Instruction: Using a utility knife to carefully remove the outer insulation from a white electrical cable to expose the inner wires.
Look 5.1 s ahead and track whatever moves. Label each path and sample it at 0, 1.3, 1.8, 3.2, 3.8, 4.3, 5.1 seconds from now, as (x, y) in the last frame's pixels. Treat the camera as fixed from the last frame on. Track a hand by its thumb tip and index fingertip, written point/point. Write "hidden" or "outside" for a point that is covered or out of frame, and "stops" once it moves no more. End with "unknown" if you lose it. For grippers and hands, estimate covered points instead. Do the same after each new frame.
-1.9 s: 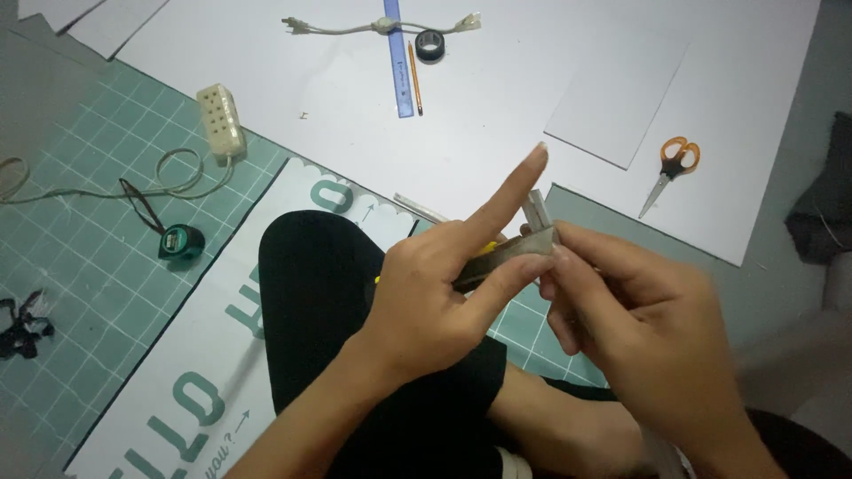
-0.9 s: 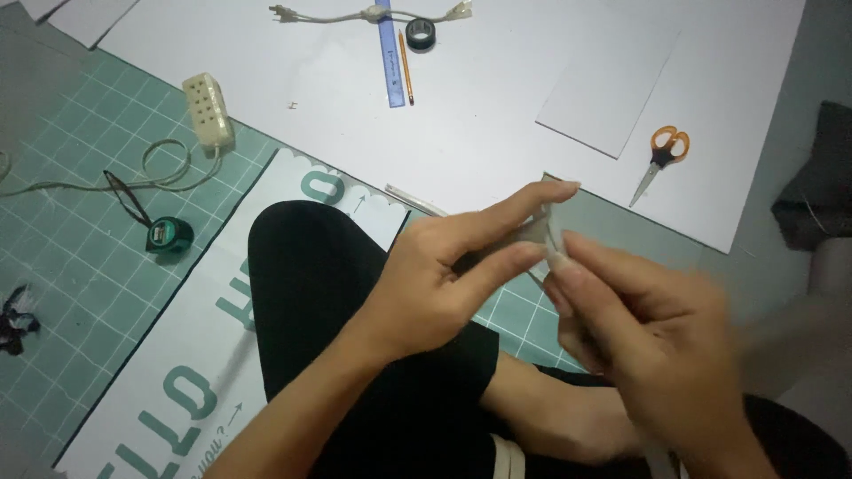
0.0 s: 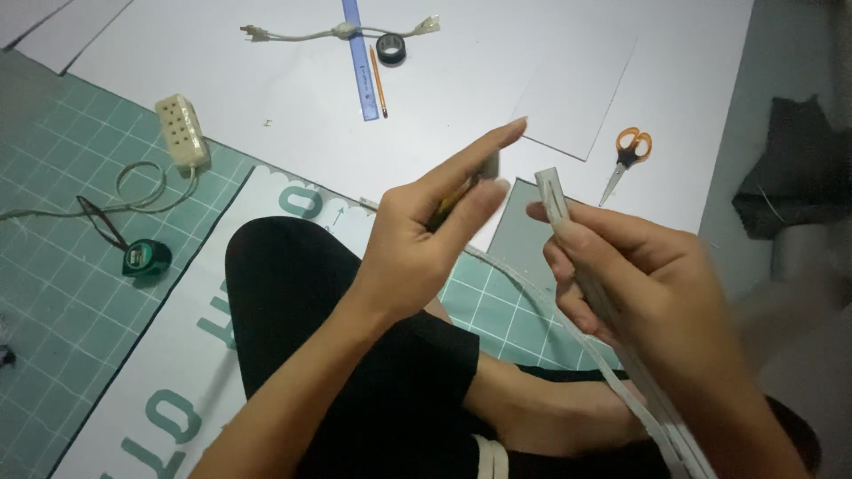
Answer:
yellow and black utility knife: (446, 208) (476, 230) (542, 250) (499, 253) (558, 267) (551, 297) (554, 298)
long white flat cable: (659, 406) (765, 165) (734, 189) (659, 274) (624, 272) (584, 288) (623, 334)
left hand: (497, 191)/(513, 123) (512, 240)/(517, 219) (594, 270)/(589, 259) (535, 235)/(519, 165) (594, 286)/(583, 152) (609, 321)/(631, 166) (599, 324)/(612, 173)
right hand: (571, 229)/(532, 211) (807, 133)/(761, 126) (824, 128)/(779, 102) (687, 270)/(616, 229) (617, 301)/(607, 307) (591, 344)/(573, 284) (626, 333)/(590, 285)

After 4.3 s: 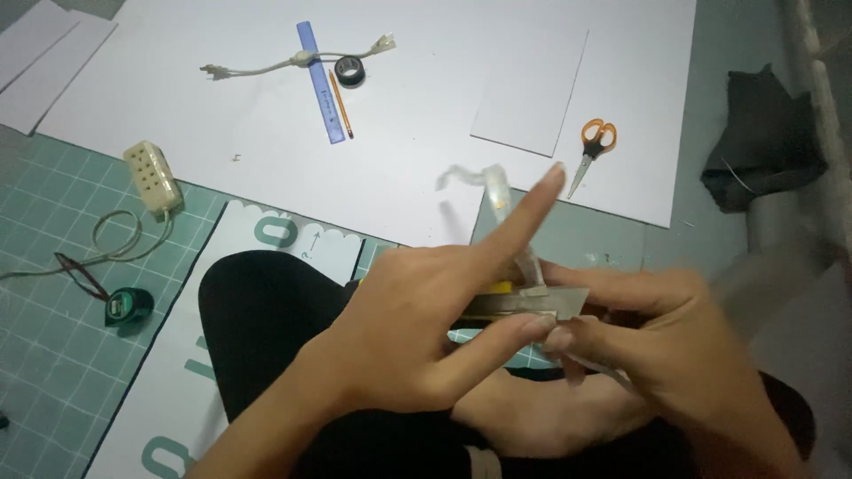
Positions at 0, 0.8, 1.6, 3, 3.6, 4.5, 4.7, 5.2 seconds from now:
yellow and black utility knife: (486, 302) (491, 303) (506, 315) (514, 301) (507, 292) (508, 301) (509, 298) (508, 282)
long white flat cable: (539, 286) (578, 327) (589, 330) (611, 323) (601, 328) stops
left hand: (541, 320)/(546, 170) (536, 323)/(529, 178) (552, 333)/(577, 198) (552, 319)/(563, 181) (549, 309)/(582, 205) (561, 321)/(573, 198) (559, 313)/(588, 213) (550, 292)/(589, 223)
right hand: (550, 340)/(530, 284) (580, 325)/(545, 283) (595, 341)/(574, 276) (623, 334)/(588, 275) (612, 312)/(567, 270) (611, 325)/(573, 279) (612, 320)/(574, 281) (607, 317)/(570, 262)

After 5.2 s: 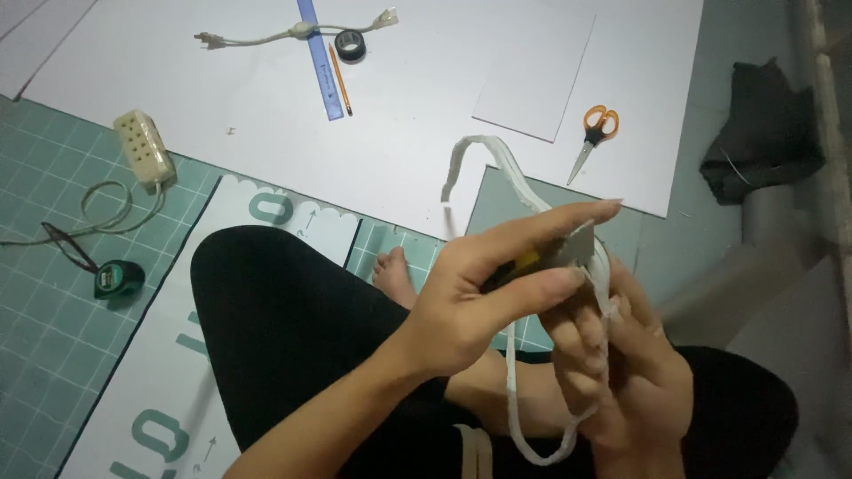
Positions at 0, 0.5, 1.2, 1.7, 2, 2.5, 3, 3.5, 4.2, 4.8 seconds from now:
yellow and black utility knife: (516, 267) (515, 287) (395, 142) (399, 158) (429, 188) (544, 246) (523, 249) (541, 276) stops
long white flat cable: (606, 313) (600, 288) (612, 216) (633, 208) (627, 224) (612, 290) (639, 268) (621, 252) (632, 255) (629, 265)
left hand: (561, 279)/(602, 209) (546, 235)/(573, 167) (454, 107)/(416, 51) (479, 145)/(448, 74) (511, 191)/(493, 112) (616, 274)/(620, 183) (592, 240)/(590, 129) (617, 276)/(615, 152) (622, 283)/(637, 164) (621, 292)/(636, 168)
right hand: (613, 306)/(576, 250) (613, 280)/(572, 226) (625, 283)/(627, 232) (773, 238)/(749, 241) unknown

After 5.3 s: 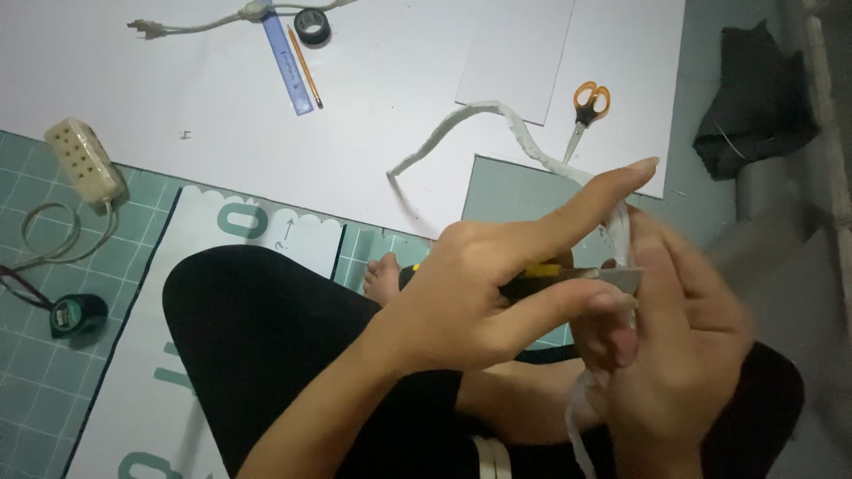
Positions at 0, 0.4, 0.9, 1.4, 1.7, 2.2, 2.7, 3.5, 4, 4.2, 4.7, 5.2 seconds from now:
yellow and black utility knife: (524, 282) (527, 284) (526, 276) (518, 273) (517, 272) (519, 274) (519, 267) (527, 266) (517, 247) (508, 243) (454, 203) (402, 212)
long white flat cable: (622, 259) (621, 255) (612, 247) (618, 249) (614, 248) (615, 249) (614, 248) (613, 251) (608, 262) (606, 257) (569, 249) (586, 246)
left hand: (609, 299)/(632, 164) (614, 290)/(634, 175) (607, 284)/(625, 162) (607, 288)/(627, 162) (601, 283)/(626, 163) (600, 284)/(623, 163) (598, 280)/(628, 176) (597, 273)/(624, 172) (590, 257)/(615, 166) (584, 276)/(594, 142) (540, 205)/(524, 139) (447, 150)/(368, 50)
right hand: (649, 247)/(619, 208) (649, 251)/(618, 213) (641, 248)/(612, 203) (639, 237)/(612, 201) (640, 238)/(611, 202) (641, 238)/(609, 202) (639, 242)/(604, 204) (637, 237)/(606, 200) (630, 232)/(595, 193) (629, 224)/(579, 202) (590, 259)/(543, 279) (620, 306)/(596, 278)

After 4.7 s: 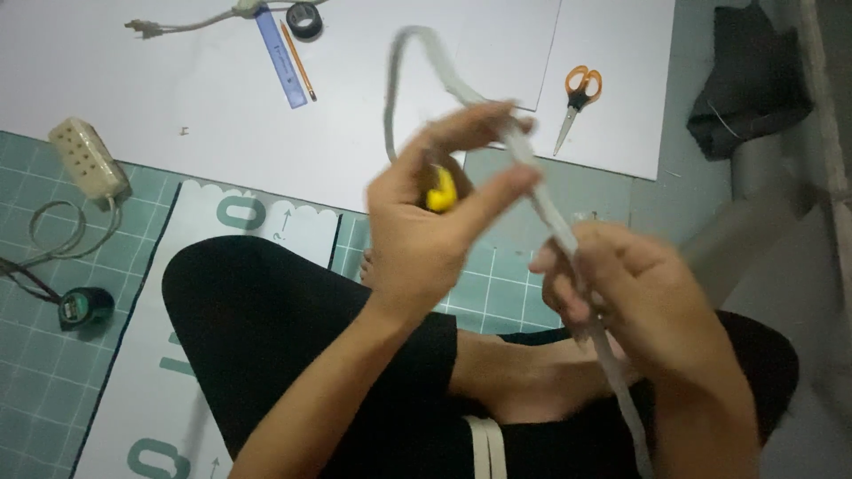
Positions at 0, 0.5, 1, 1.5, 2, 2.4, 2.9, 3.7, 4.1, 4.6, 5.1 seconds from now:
yellow and black utility knife: (439, 190) (389, 202) (396, 210) (386, 221) (394, 209) (437, 226) (426, 232) (418, 229) (437, 237) (366, 266) (483, 286)
long white flat cable: (559, 233) (574, 229) (570, 218) (578, 209) (563, 284) (557, 247) (558, 260) (535, 269) (550, 240) (597, 242) (626, 242)
left hand: (525, 189)/(506, 122) (430, 137)/(348, 41) (471, 170)/(349, 31) (445, 171)/(331, 15) (444, 158)/(364, 9) (474, 149)/(424, 64) (447, 135)/(475, 124) (460, 157)/(469, 106) (470, 147)/(496, 80) (410, 261)/(379, 203) (552, 291)/(515, 142)
right hand: (583, 243)/(537, 266) (614, 289)/(590, 263) (623, 299)/(598, 287) (696, 282)/(674, 240) (632, 357)/(615, 289) (593, 296)/(585, 247) (613, 334)/(594, 292) (573, 350)/(557, 303) (584, 274)/(550, 241) (617, 267)/(572, 228) (653, 239)/(580, 200)

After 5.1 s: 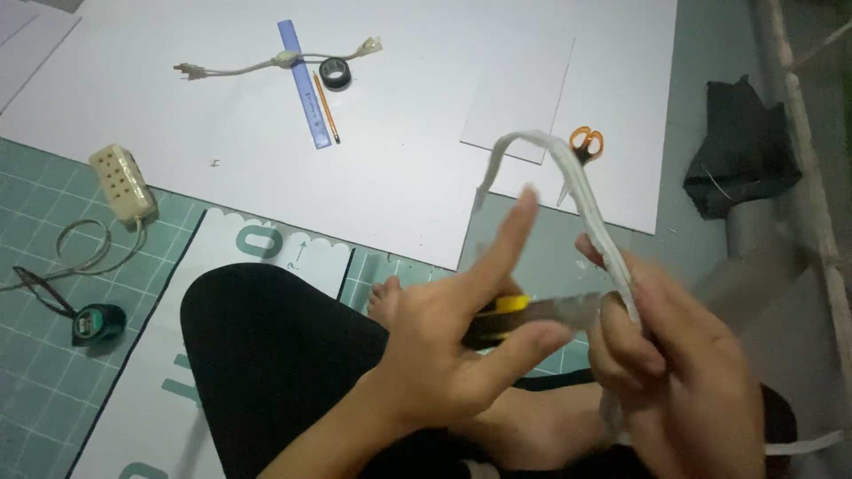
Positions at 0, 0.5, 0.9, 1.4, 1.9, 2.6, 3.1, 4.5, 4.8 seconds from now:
yellow and black utility knife: (495, 319) (524, 317) (520, 319) (506, 317) (491, 295) (445, 264) (470, 306) (498, 317) (495, 316)
long white flat cable: (623, 286) (612, 285) (605, 286) (597, 291) (606, 286) (571, 283) (561, 268) (597, 273) (597, 273)
left hand: (558, 327)/(527, 194) (593, 327)/(588, 207) (594, 328)/(591, 218) (580, 318)/(597, 233) (570, 329)/(570, 198) (541, 276)/(526, 195) (522, 307)/(478, 169) (570, 299)/(551, 179) (566, 292)/(546, 178)
right hand: (647, 285)/(581, 245) (646, 302)/(575, 262) (639, 315)/(576, 272) (619, 333)/(582, 279) (632, 292)/(555, 245) (586, 339)/(554, 290) (586, 300)/(537, 251) (609, 326)/(567, 269) (605, 320)/(582, 263)

